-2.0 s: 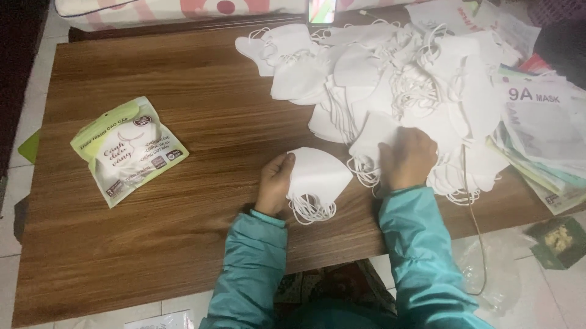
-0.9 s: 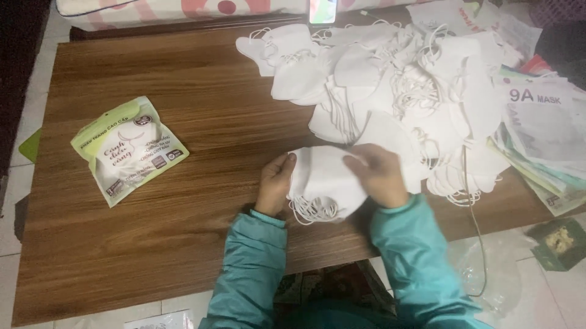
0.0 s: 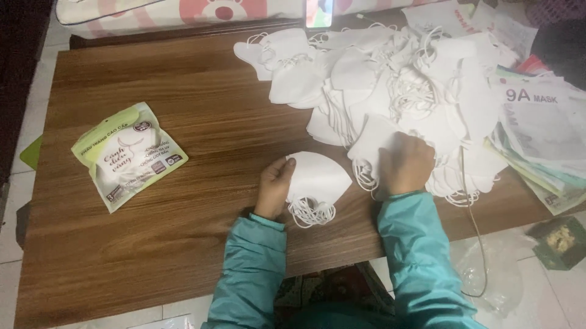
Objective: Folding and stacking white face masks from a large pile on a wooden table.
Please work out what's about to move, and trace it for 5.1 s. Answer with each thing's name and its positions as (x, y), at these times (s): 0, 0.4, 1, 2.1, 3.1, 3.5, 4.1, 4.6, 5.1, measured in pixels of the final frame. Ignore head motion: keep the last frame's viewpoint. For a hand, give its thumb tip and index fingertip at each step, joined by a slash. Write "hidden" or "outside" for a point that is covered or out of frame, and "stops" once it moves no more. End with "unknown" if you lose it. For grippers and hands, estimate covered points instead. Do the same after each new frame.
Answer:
white face mask: (374, 143) (377, 149) (319, 173) hidden hidden hidden hidden hidden hidden
white face mask: hidden hidden (383, 141) (377, 142) (377, 145) (377, 146) (382, 154) (322, 173) hidden
right hand: (386, 154)/(397, 145) (389, 150)/(398, 144) (321, 165)/(329, 158) (390, 150)/(404, 137) (394, 147)/(405, 134) (395, 153)/(400, 140) (410, 146)/(414, 143) (329, 162)/(333, 150) (343, 154)/(347, 143)

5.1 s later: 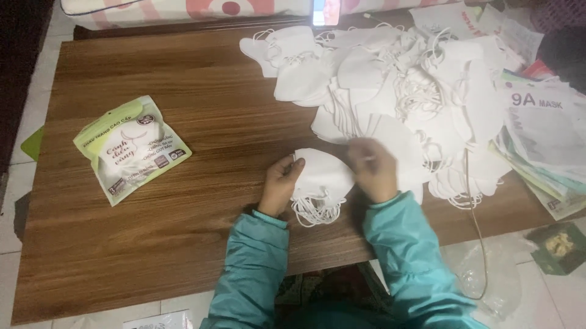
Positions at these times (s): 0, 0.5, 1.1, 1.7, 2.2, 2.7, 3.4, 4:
stack of white face masks: (321, 179) (321, 178) (320, 176) (322, 184) (322, 181) (310, 171) (317, 175) (323, 178)
white face mask: (394, 137) (380, 144) (387, 154) (329, 178) (324, 173) hidden hidden hidden
white face mask: hidden hidden hidden hidden hidden (365, 166) (394, 154) (330, 168)
left hand: (302, 160)/(305, 160) (299, 159)/(302, 159) (300, 158)/(299, 152) (303, 162)/(310, 158) (302, 163)/(305, 156) (281, 154)/(285, 150) (290, 158)/(293, 155) (301, 160)/(290, 138)
right hand: (348, 154)/(353, 142) (388, 154)/(408, 131) (411, 145)/(416, 144) (338, 163)/(341, 156) (342, 160)/(348, 153) (372, 175)/(393, 148) (414, 166)/(415, 165) (350, 171)/(350, 167)

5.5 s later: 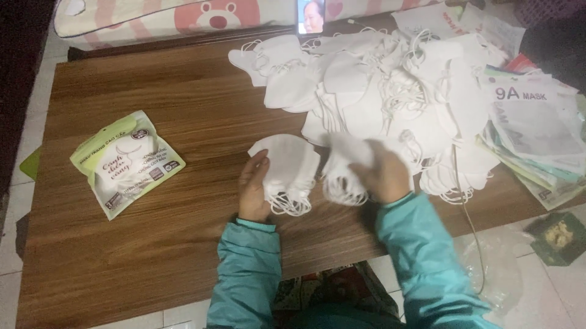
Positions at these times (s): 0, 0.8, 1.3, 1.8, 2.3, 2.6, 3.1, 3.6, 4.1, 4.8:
stack of white face masks: (287, 166) (301, 173) (296, 174) (299, 173) (301, 182) (304, 179) (309, 178) (304, 176) (302, 174) (308, 180)
white face mask: hidden (376, 142) (337, 175) (361, 173) (302, 175) (306, 172) hidden hidden hidden hidden
white face mask: hidden hidden hidden hidden (370, 139) (370, 139) (370, 139) (367, 143) (372, 149) (315, 173)
left hand: (264, 160)/(263, 152) (288, 166)/(289, 158) (275, 156)/(290, 158) (273, 155)/(288, 158) (288, 162)/(291, 166) (290, 164)/(292, 165) (293, 167)/(295, 167) (288, 165)/(289, 161) (274, 161)/(280, 155) (284, 164)/(293, 162)
right hand: (350, 167)/(365, 141) (384, 141)/(392, 139) (342, 172)/(338, 163) (319, 174)/(322, 164) (305, 183)/(316, 167) (320, 170)/(328, 161) (365, 151)/(383, 128) (384, 149)/(391, 136) (396, 142)/(398, 140) (334, 163)/(334, 159)

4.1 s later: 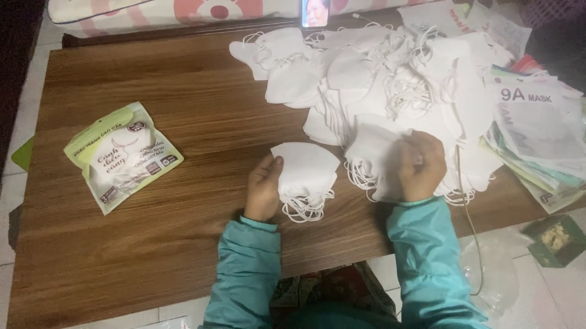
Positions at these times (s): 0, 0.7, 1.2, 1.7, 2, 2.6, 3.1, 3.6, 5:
stack of white face masks: (305, 173) (311, 179) (314, 178) (315, 179) (314, 179) (311, 181) (304, 175) (312, 178) (262, 160)
white face mask: (380, 150) (320, 172) hidden hidden hidden hidden hidden hidden hidden
white face mask: hidden (385, 138) (385, 138) (371, 144) (376, 152) (320, 176) hidden hidden hidden
left hand: (277, 159)/(283, 152) (287, 161)/(296, 159) (291, 163)/(299, 160) (290, 163)/(299, 160) (288, 163)/(298, 161) (291, 165)/(299, 162) (278, 160)/(283, 153) (285, 165)/(288, 161) (253, 160)/(257, 155)
right hand: (403, 142)/(405, 140) (339, 162)/(338, 158) (341, 156)/(346, 148) (376, 149)/(392, 127) (395, 144)/(395, 142) (327, 166)/(332, 159) (364, 141)/(371, 132) (394, 136)/(394, 136) (318, 195)/(325, 176)

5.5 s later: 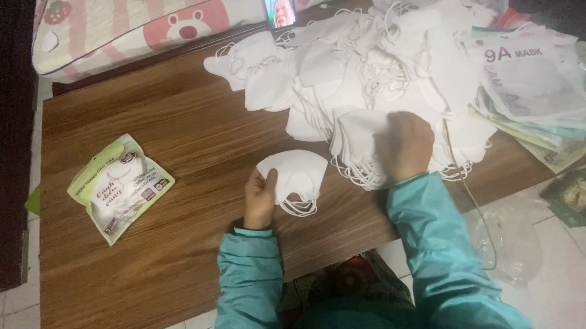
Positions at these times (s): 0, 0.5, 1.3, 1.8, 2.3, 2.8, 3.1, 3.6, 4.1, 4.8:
white face mask: (364, 135) (314, 173) (288, 170) hidden hidden hidden hidden hidden hidden hidden
white face mask: hidden hidden (373, 137) (373, 137) (363, 138) (316, 177) (302, 178) hidden hidden hidden
white face mask: hidden hidden hidden hidden hidden (375, 136) (375, 136) (358, 139) (359, 141) (305, 180)
left hand: (272, 171)/(273, 166) (272, 170)/(274, 163) (288, 170)/(258, 151) (287, 175)/(288, 167) (285, 172)/(288, 168) (277, 168)/(288, 166) (285, 172)/(288, 171) (282, 171)/(285, 170) (282, 171)/(284, 171) (274, 169)/(287, 170)
right hand: (382, 137)/(389, 116) (318, 170)/(326, 155) (294, 174)/(303, 143) (335, 159)/(334, 145) (367, 147)/(388, 122) (318, 182)/(328, 157) (306, 176)/(315, 150) (367, 141)/(380, 125) (372, 131)/(380, 129) (307, 166)/(313, 158)

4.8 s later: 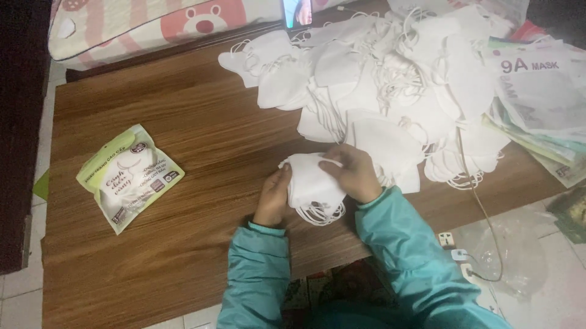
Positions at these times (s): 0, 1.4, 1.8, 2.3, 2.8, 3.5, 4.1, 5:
white face mask: (385, 141) (372, 146) (372, 146) (329, 179) (314, 181) hidden hidden hidden
white face mask: hidden hidden hidden hidden (387, 143) (378, 151) (319, 181) (320, 178)
left hand: (285, 166)/(297, 169) (291, 169)/(296, 168) (293, 169)/(295, 168) (294, 168)/(298, 168) (292, 169)/(300, 169) (294, 169)/(299, 169) (290, 167)/(300, 170) (297, 170)/(301, 169)
right hand: (319, 165)/(325, 158) (387, 142)/(395, 131) (397, 143)/(395, 138) (343, 157)/(341, 151) (321, 161)/(322, 157) (396, 138)/(399, 133) (322, 163)/(323, 159) (390, 141)/(391, 138)

